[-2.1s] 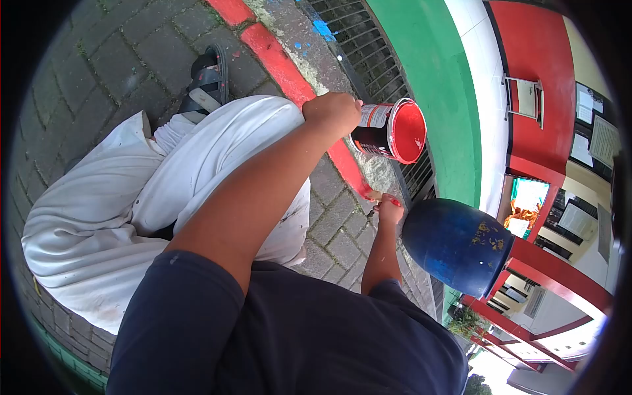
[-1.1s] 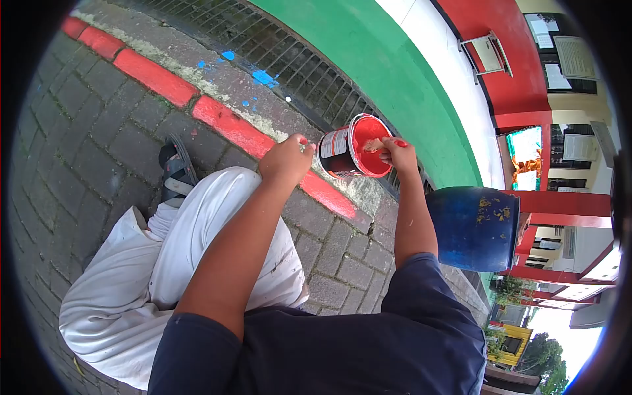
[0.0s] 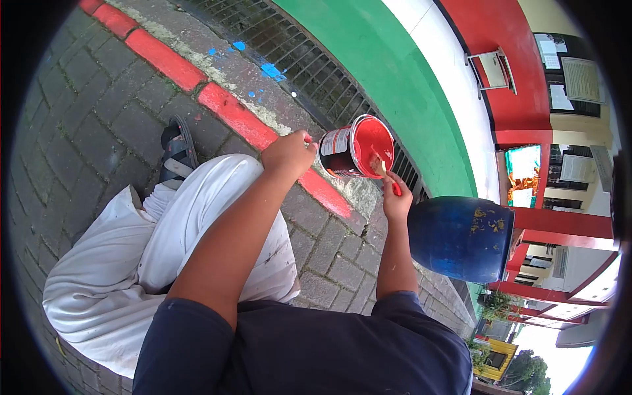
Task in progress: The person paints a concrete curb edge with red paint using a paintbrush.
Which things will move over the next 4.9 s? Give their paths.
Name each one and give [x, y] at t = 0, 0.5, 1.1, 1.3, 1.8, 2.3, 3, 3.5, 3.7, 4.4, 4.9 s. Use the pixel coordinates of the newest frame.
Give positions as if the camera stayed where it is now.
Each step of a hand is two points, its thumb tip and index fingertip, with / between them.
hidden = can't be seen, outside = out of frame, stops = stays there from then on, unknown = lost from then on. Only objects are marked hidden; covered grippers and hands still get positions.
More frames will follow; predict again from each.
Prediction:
red-handled paintbrush: [382, 170] [390, 169] [383, 190] [360, 211] [358, 222] [371, 230] [377, 227] [365, 213] [373, 225] [370, 217] [373, 230]
right hand: [386, 179]/[388, 175] [394, 179]/[395, 174] [399, 212]/[394, 203] [378, 226]/[372, 219] [367, 222]/[365, 221] [377, 229]/[376, 228] [381, 222]/[380, 224] [373, 209]/[369, 210] [378, 219]/[380, 220] [381, 217]/[377, 216] [381, 226]/[377, 227]

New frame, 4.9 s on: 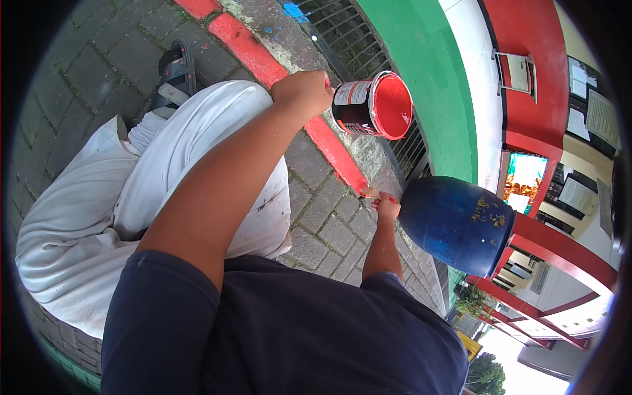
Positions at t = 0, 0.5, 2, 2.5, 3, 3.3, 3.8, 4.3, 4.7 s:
red-handled paintbrush: [374, 195] [379, 195] [375, 190] [373, 184] [358, 164] [383, 216] [371, 218] stops
left hand: [330, 91]/[321, 86] [329, 91]/[319, 86] [330, 95]/[321, 89] [328, 96]/[319, 90] [327, 95]/[318, 90] [327, 100]/[318, 92] [313, 116]/[302, 109] [324, 121]/[304, 112] [315, 125]/[310, 114]
right hand: [383, 192]/[379, 192] [387, 194]/[384, 193] [382, 186]/[383, 188] [379, 179]/[378, 181] [367, 164]/[365, 163] [367, 217]/[373, 214] [356, 217]/[360, 217] stops

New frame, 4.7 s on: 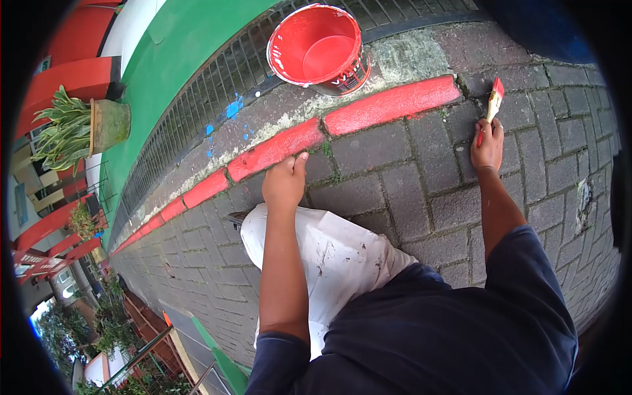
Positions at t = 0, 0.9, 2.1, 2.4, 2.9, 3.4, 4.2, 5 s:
red-handled paintbrush: [492, 109] [493, 108] [491, 110] [490, 108] [490, 109] [503, 128] [543, 173] [543, 165]
left hand: [305, 161]/[298, 156] [320, 175]/[310, 154] [315, 166]/[310, 179] [326, 177]/[319, 171] [283, 246]/[276, 239] [217, 383]/[217, 378] outside outside
right hand: [478, 126]/[482, 120] [479, 127]/[482, 122] [478, 126]/[480, 120] [478, 126]/[480, 120] [478, 128]/[479, 120] [491, 150]/[491, 135] [524, 181]/[527, 174] [515, 178]/[519, 167]

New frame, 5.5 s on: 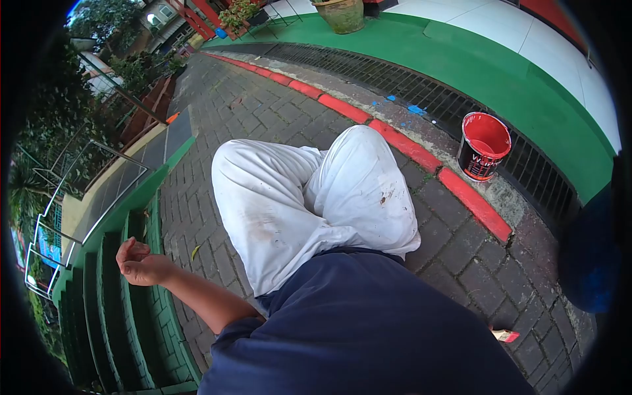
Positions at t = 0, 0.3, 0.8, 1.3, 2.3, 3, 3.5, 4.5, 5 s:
red-handled paintbrush: [504, 336] [504, 335] [506, 335] [502, 334] [497, 333] [521, 338] stops
bucket of red paint: [483, 145] [483, 145] [483, 145] [483, 145] [483, 145] [483, 145] [483, 145] [511, 164] [535, 194]
left hand: [121, 271]/[126, 237] [135, 258]/[140, 227] [179, 229]/[183, 214] [194, 214]/[197, 202] [251, 123]/[250, 106] [458, 134]/[470, 115] [464, 114]/[454, 131] [544, 141]/[536, 142] [552, 165]/[542, 157]
right hand: [475, 319]/[484, 315] [475, 319]/[485, 315] [474, 317]/[485, 311] [474, 319]/[484, 313] [480, 327]/[490, 326] [510, 330]/[512, 334] stops

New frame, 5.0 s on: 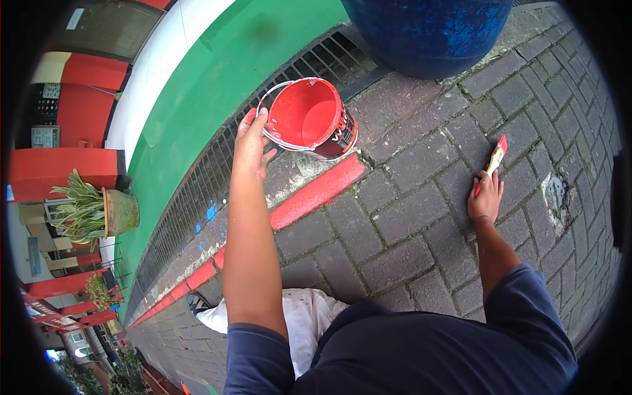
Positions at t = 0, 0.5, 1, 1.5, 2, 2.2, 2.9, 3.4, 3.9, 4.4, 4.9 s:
red-handled paintbrush: [493, 163] [492, 162] [491, 162] [490, 164] [491, 162] [488, 164] [287, 98] [303, 115] [286, 101] [309, 117] [337, 103]
left hand: [265, 108]/[260, 111] [231, 208]/[236, 205] [244, 98]/[234, 82] outside/[145, 381] unknown
right hand: [477, 179]/[482, 173] [477, 180]/[481, 173] [476, 181]/[479, 174] [478, 188]/[480, 174] [474, 188]/[476, 172] [473, 186]/[473, 173] [288, 89]/[284, 88] [295, 112]/[304, 107] [283, 95]/[287, 89] [317, 115]/[317, 107] [367, 82]/[356, 92]

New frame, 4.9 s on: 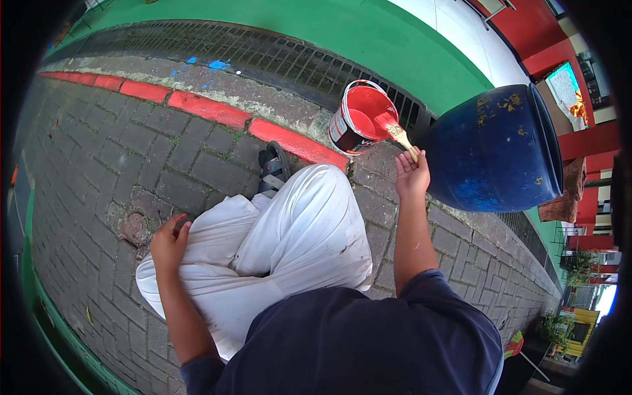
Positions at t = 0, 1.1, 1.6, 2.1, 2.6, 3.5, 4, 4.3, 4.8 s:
red-handled paintbrush: [401, 137] [382, 177] [390, 179] [418, 198] [387, 174] [376, 171] [397, 186] [398, 181] [380, 173]
left hand: [188, 226]/[183, 217] [192, 223]/[187, 213] [201, 224]/[197, 215] [364, 195]/[358, 180] [353, 183]/[347, 177] stops
right hand: [424, 151]/[413, 146] [391, 172]/[388, 176] [392, 174]/[393, 177] [424, 193]/[426, 195] [395, 170]/[396, 172] [387, 167]/[386, 169] [401, 179]/[402, 181] [405, 174]/[405, 177] [391, 168]/[389, 171]

